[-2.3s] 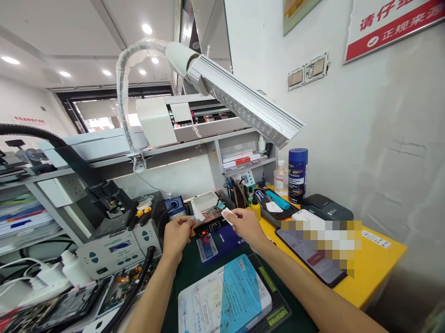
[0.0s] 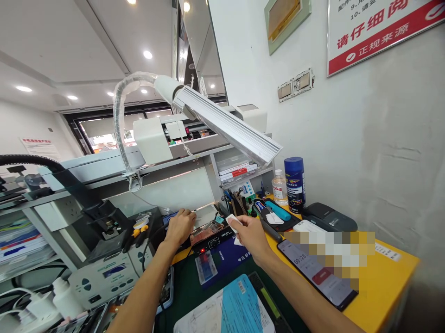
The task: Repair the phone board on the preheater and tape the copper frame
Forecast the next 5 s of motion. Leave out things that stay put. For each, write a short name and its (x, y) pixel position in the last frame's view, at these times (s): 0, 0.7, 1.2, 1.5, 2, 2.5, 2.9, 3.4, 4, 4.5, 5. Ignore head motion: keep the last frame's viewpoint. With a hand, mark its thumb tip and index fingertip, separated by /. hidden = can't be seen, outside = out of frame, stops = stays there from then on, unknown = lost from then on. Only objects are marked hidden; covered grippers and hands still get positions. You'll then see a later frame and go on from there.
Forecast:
small teal tape piece: hidden hidden hidden (196, 214) (199, 234) (200, 238) stops
white backing paper: (233, 223) (233, 223) (234, 222) (232, 222) (232, 224) (233, 224) (230, 236) (233, 240) (239, 240) stops
left hand: (196, 222)/(193, 219) (195, 228)/(192, 224) (196, 221)/(193, 218) (196, 214)/(192, 215) (198, 231)/(196, 235) (196, 233)/(192, 238) (193, 236)/(188, 241) (200, 238)/(196, 237) (196, 233)/(192, 235) (189, 238)/(185, 240) unknown
right hand: (229, 218)/(230, 226) (229, 218)/(230, 226) (230, 218)/(231, 225) (229, 219)/(231, 227) (229, 220)/(230, 228) (229, 220)/(231, 228) (230, 238)/(232, 243) (235, 243)/(235, 247) (249, 245)/(244, 241) (230, 231)/(231, 236) (228, 223)/(227, 231)

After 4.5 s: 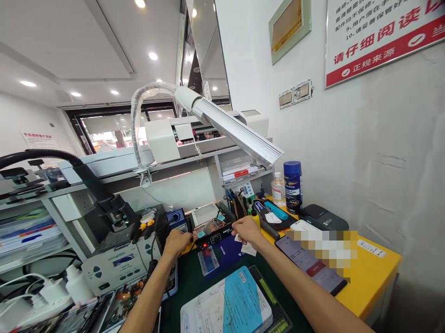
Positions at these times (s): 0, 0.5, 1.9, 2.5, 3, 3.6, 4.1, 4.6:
small teal tape piece: (201, 234) (201, 234) (201, 234) (201, 234) (201, 234) (195, 235) (198, 282) (201, 331)
copper-backed phone frame: (211, 227) (211, 227) (211, 227) (211, 227) (210, 226) (208, 229) (216, 269) (221, 315)
right hand: (231, 227)/(232, 232) (229, 220)/(227, 228) (230, 220)/(227, 224) (229, 219)/(227, 224) (229, 220)/(226, 225) (230, 222)/(228, 226) (248, 255)/(246, 261) (257, 295)/(260, 317)

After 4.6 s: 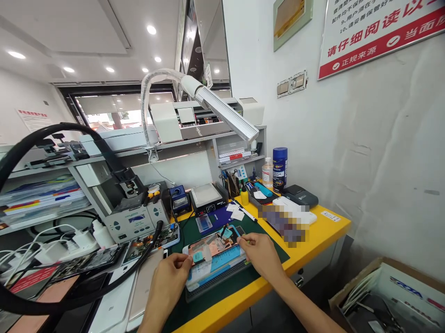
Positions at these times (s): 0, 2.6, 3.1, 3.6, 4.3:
yellow squeeze bottle with black nozzle: (244, 196) (245, 194) (247, 224) (234, 276) (236, 279)
right hand: (239, 236)/(240, 249) (241, 197)/(249, 195) (245, 230)/(249, 227) (235, 284)/(239, 278) (235, 290)/(243, 282)

